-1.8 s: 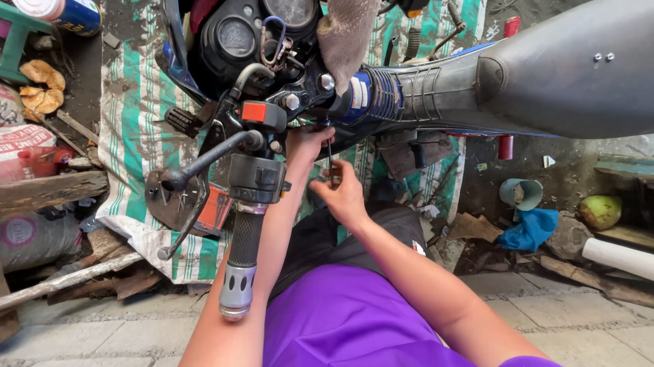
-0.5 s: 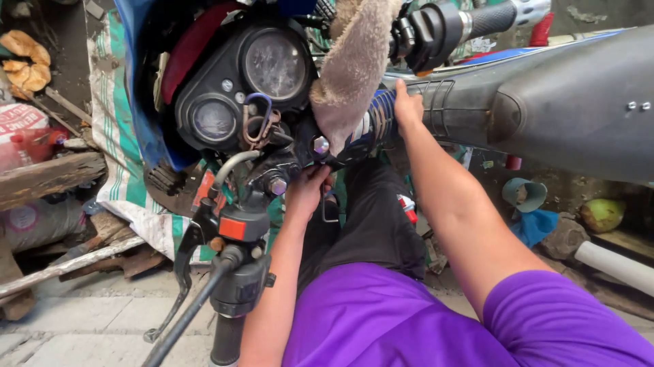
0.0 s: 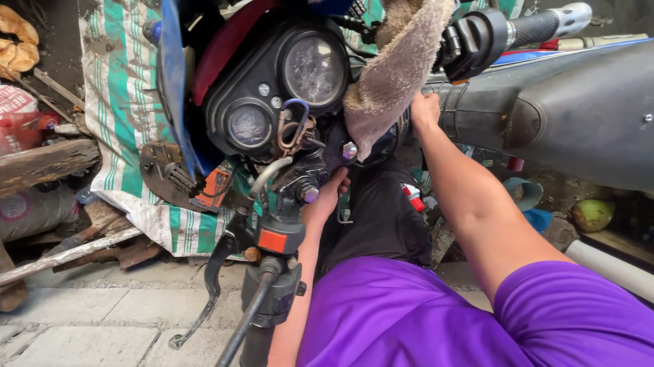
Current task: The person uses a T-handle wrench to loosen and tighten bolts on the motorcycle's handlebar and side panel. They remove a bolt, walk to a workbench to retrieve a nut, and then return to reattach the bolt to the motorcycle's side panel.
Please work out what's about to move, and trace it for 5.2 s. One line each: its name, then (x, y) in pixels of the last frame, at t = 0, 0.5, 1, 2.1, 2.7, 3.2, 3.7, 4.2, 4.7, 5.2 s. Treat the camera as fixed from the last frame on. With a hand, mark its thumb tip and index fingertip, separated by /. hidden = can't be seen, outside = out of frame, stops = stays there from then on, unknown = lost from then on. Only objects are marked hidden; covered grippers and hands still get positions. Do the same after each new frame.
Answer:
L-shaped hex key: (340, 207) (343, 207) (340, 197) (340, 195) (339, 191) (339, 192) (329, 195) (329, 197) (329, 206) (330, 205)
left hand: (346, 167)/(349, 180) (351, 167)/(351, 177) (349, 171)/(345, 174) (347, 167)/(342, 163) (349, 172)/(343, 166) (349, 169)/(346, 171) (334, 176)/(335, 169) (325, 181)/(324, 175) (322, 186)/(320, 180) (326, 186)/(320, 181)
right hand: (412, 86)/(417, 98) (415, 89)/(421, 101) (383, 188)/(381, 184) (333, 212)/(330, 210) (345, 200)/(338, 196) (331, 215)/(336, 203) (406, 140)/(411, 122) (403, 141)/(404, 122) (407, 143)/(407, 125) (434, 129)/(440, 115)

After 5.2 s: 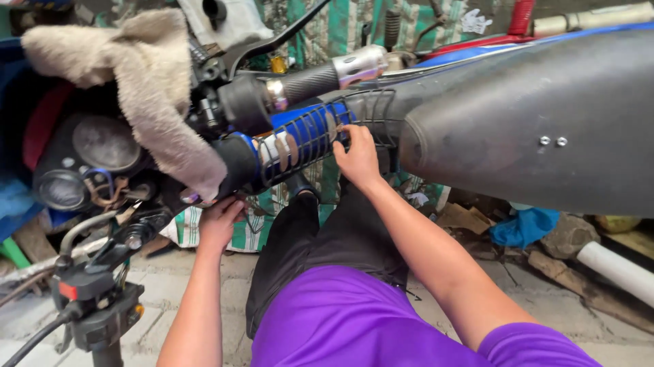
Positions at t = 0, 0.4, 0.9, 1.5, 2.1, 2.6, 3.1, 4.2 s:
L-shaped hex key: (248, 218) (249, 218) (246, 219) (246, 216) (254, 203) (254, 203) (261, 203) (260, 203)
left hand: (242, 201)/(239, 196) (244, 201)/(242, 196) (244, 201)/(239, 197) (249, 190)/(249, 186) (259, 181)/(258, 175) (258, 188)/(261, 180) stops
right hand: (337, 144)/(342, 130) (238, 129)/(249, 134) (236, 125)/(247, 122) (248, 246)/(259, 228) (252, 219)/(247, 220) (259, 221)/(259, 212) (254, 219)/(259, 214) (253, 223)/(264, 218)

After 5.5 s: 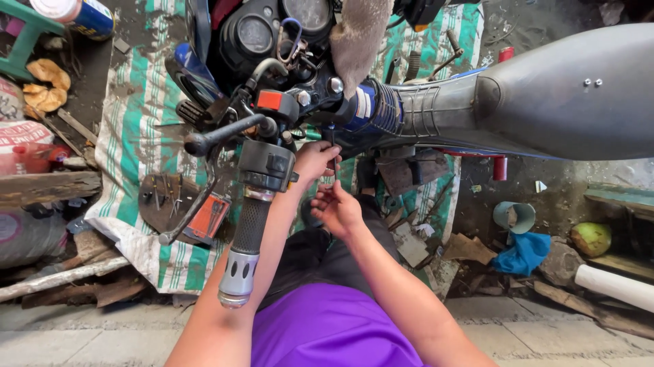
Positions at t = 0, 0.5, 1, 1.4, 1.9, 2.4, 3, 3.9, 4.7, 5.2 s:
right hand: (336, 179)/(321, 188) (337, 181)/(327, 184) (333, 178)/(334, 182) (330, 181)/(335, 177) (340, 174)/(333, 180) (339, 176)/(328, 187) (338, 175)/(333, 182) (330, 180)/(330, 184) (334, 173)/(328, 187) (347, 175)/(330, 178)

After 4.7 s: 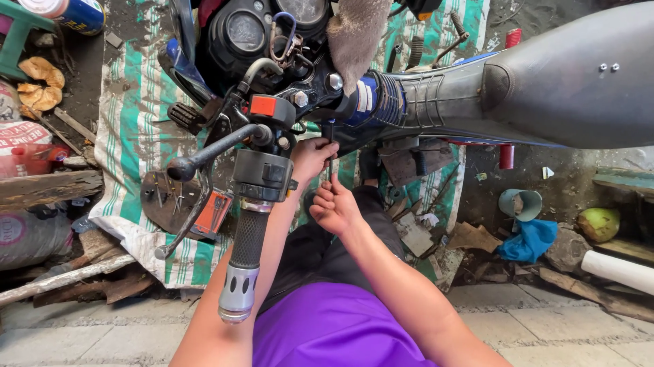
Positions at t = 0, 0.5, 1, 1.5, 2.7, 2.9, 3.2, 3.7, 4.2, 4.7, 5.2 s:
L-shaped hex key: (331, 162) (334, 162) (330, 163) (336, 170) (310, 138) (309, 139) (312, 143) (315, 142) (324, 153) (333, 163) (342, 174)
left hand: (339, 144)/(336, 147) (339, 144)/(338, 149) (336, 143)/(334, 139) (324, 158)/(322, 156) (265, 140)/(289, 143) (275, 151)/(293, 152) (293, 159)/(296, 156) (301, 146)/(288, 142) (334, 138)/(336, 134) (364, 142)/(362, 141) (327, 184)/(327, 178)
right hand: (333, 171)/(328, 187) (347, 173)/(330, 176) (342, 170)/(326, 179) (352, 172)/(345, 169) (329, 131)/(320, 134) (330, 131)/(321, 135) (332, 131)/(323, 137) (335, 130)/(328, 137) (332, 135)/(333, 136) (332, 136)/(330, 140) (356, 156)/(349, 160)

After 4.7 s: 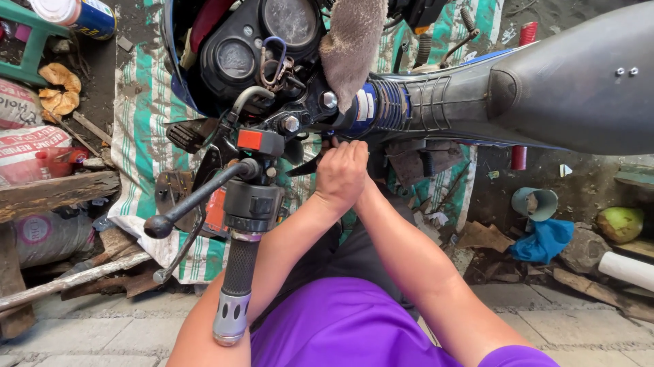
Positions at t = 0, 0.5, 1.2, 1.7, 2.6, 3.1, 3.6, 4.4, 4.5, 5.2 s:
L-shaped hex key: (334, 168) (343, 178) (413, 106) (413, 104) (405, 123) (432, 104) (431, 103) (434, 96) (423, 107) (415, 108)
left hand: (363, 149)/(362, 147) (327, 189)/(328, 184) (364, 210)/(358, 208) (372, 203)/(367, 203) (375, 192)/(371, 191) (402, 179)/(398, 180) (419, 166)/(415, 168) (425, 139)/(429, 141) (419, 124)/(427, 123) (412, 113)/(414, 114)
right hand: (333, 140)/(332, 144) (358, 160)/(350, 164) (414, 107)/(411, 102) (413, 106)/(412, 102) (411, 105)/(408, 112) (445, 100)/(443, 102) (450, 102)/(448, 103) (446, 94)/(445, 96) (446, 99)/(446, 102) (435, 105)/(444, 120)

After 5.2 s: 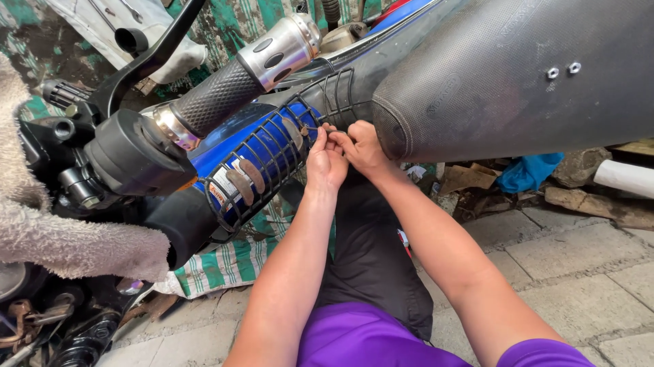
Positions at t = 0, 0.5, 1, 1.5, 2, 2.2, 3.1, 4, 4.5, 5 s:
L-shaped hex key: (318, 128) (318, 131) (316, 132) (325, 136) (316, 132) (315, 132) (338, 167) (319, 157) (309, 156) (319, 170)
left hand: (321, 127)/(325, 123) (323, 129)/(327, 125) (324, 129)/(328, 124) (346, 171)/(356, 175) (308, 215)/(310, 215) (310, 224)/(309, 223) (307, 227)/(305, 226) (303, 232)/(301, 230) (301, 234)/(299, 232) (299, 253)/(297, 242)
right hand: (333, 132)/(352, 143) (331, 140)/(336, 129) (333, 119)/(338, 135) (329, 134)/(329, 131) (316, 131)/(315, 130) (316, 131)/(316, 130) (316, 133)/(322, 139) (312, 186)/(311, 189) (300, 175)/(308, 171) (318, 129)/(316, 131)

